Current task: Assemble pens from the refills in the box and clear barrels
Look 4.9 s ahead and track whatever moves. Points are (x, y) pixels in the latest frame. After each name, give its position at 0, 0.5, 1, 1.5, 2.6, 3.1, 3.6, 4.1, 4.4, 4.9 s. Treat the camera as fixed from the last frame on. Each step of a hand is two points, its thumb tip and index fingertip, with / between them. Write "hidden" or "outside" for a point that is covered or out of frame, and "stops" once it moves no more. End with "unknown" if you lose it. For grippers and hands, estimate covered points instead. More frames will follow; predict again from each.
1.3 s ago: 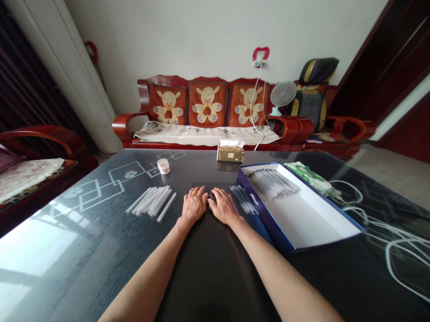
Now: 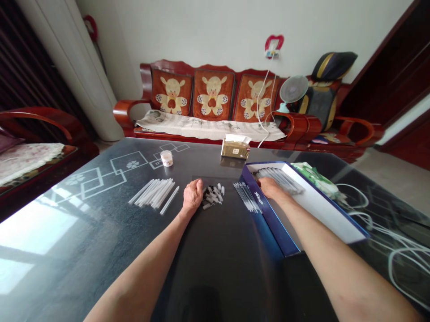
translucent pen barrel: hidden (260, 167) (211, 200) (200, 205) (203, 205) stops
left hand: (200, 181)/(203, 186) (197, 181)/(200, 179) (215, 197)/(217, 193) (216, 205)/(214, 201) (219, 207)/(218, 203) stops
right hand: (255, 188)/(256, 189) (259, 173)/(258, 172) (208, 214)/(206, 213) (223, 202)/(221, 204) (225, 204)/(223, 201) (224, 203)/(223, 203) (225, 201)/(221, 205) (225, 202)/(223, 208) stops

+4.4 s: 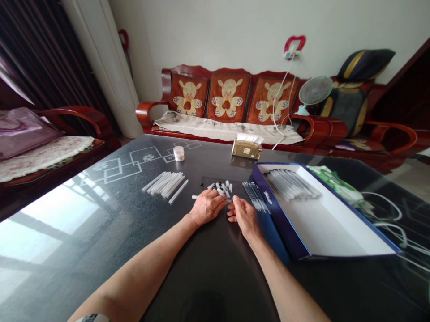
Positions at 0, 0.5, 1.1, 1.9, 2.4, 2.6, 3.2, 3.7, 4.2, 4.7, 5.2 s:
translucent pen barrel: (210, 199) (210, 199) (210, 199) (209, 199) (210, 200) (210, 199) (207, 199) (205, 198) (201, 196) stops
small dark pen tip: hidden hidden hidden hidden hidden hidden hidden (234, 199) (245, 192) (241, 198) (241, 198)
right hand: (234, 197)/(230, 204) (233, 197)/(230, 204) (232, 198)/(230, 202) (234, 196)/(230, 204) (233, 196)/(230, 204) (233, 196)/(231, 202) (231, 196)/(229, 198) (235, 199)/(235, 197) (247, 193)/(245, 190) (257, 246)/(250, 236) (256, 245)/(250, 232)

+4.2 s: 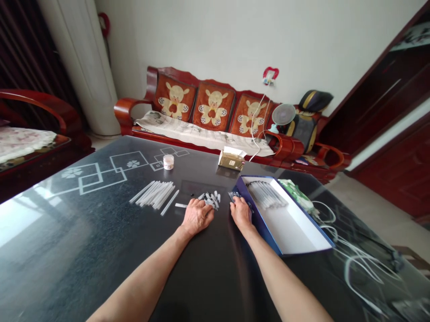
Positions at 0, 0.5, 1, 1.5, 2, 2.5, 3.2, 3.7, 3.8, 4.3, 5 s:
translucent pen barrel: (193, 207) (192, 207) (193, 207) (192, 206) (186, 206) (184, 207) (193, 203) (188, 203) stops
thin pen refill: hidden hidden hidden hidden hidden hidden hidden (220, 199) (225, 197) (218, 202) (231, 196)
left hand: (213, 209)/(211, 210) (210, 209)/(208, 210) (211, 210)/(208, 211) (209, 207)/(206, 210) (204, 200)/(202, 202) (201, 197)/(199, 196) (209, 202)/(210, 198) (209, 201)/(208, 197) (208, 200)/(206, 199) (210, 202)/(208, 199) (206, 200)/(206, 196)
right hand: (233, 203)/(232, 200) (242, 251)/(237, 242) (242, 250)/(236, 238) (228, 217)/(225, 211) (217, 204)/(215, 196) (208, 193)/(207, 187) (214, 203)/(211, 202) (226, 196)/(223, 196) (227, 197)/(225, 193) (215, 204)/(210, 202) (232, 200)/(231, 201)

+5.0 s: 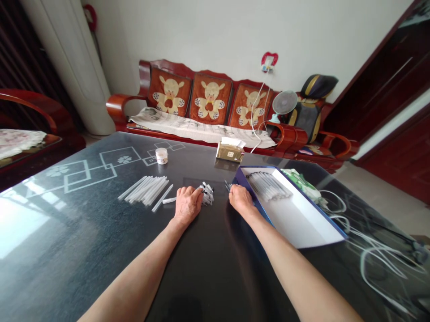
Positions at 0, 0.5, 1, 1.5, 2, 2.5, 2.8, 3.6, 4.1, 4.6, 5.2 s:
translucent pen barrel: (181, 198) (182, 197) (186, 198) (197, 185) (190, 188) (202, 198) (201, 198) (198, 197) (184, 190) (156, 187) hidden
left hand: (202, 194)/(202, 189) (202, 194)/(203, 191) (206, 197)/(206, 190) (206, 197)/(208, 189) (189, 179)/(193, 180) (211, 198)/(208, 198) (212, 198)/(209, 200) (206, 192)/(205, 193) (189, 185)/(189, 186) (166, 188)/(162, 182) (171, 188)/(168, 179)
right hand: (231, 193)/(230, 193) (225, 184)/(223, 184) (215, 196)/(212, 192) (217, 192)/(216, 191) (208, 198)/(206, 198) (215, 191)/(214, 192) (217, 190)/(214, 192) (216, 193)/(216, 190) stops

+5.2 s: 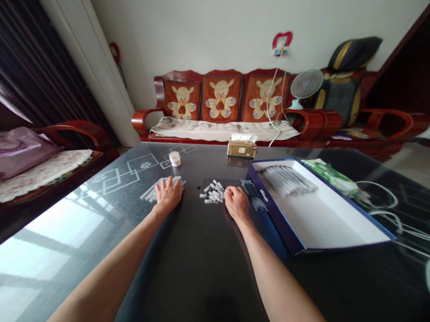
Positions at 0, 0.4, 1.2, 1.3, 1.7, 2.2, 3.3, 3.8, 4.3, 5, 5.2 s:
left hand: (183, 187)/(181, 179) (198, 189)/(201, 184) (195, 189)/(200, 183) (195, 190)/(200, 184) (196, 190)/(201, 187) (196, 189)/(201, 187) (218, 192)/(218, 190) stops
right hand: (229, 191)/(226, 190) (232, 190)/(227, 188) (259, 184)/(260, 183) stops

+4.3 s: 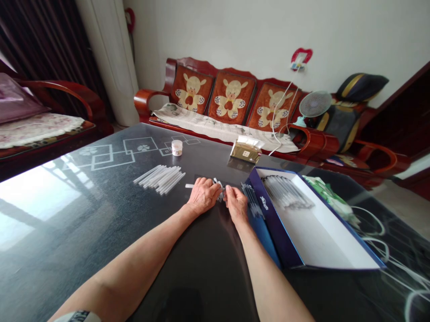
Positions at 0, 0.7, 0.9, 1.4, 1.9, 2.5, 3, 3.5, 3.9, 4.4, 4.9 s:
translucent pen barrel: (204, 188) (204, 188) (204, 188) (204, 187) (204, 188) (202, 188) (203, 189) (198, 186) (198, 185) (201, 181) (210, 181)
thin pen refill: hidden hidden hidden hidden hidden hidden hidden (240, 189) (228, 191) (239, 189) (236, 194)
right hand: (228, 186)/(225, 190) (226, 188)/(224, 189) (228, 188)/(226, 186) (228, 188)/(227, 185) (228, 187)/(227, 185) (227, 190)/(225, 188) (226, 189)/(222, 189) (241, 187)/(238, 187) (224, 191)/(221, 186) (240, 195)/(238, 191) (236, 197)/(232, 194)

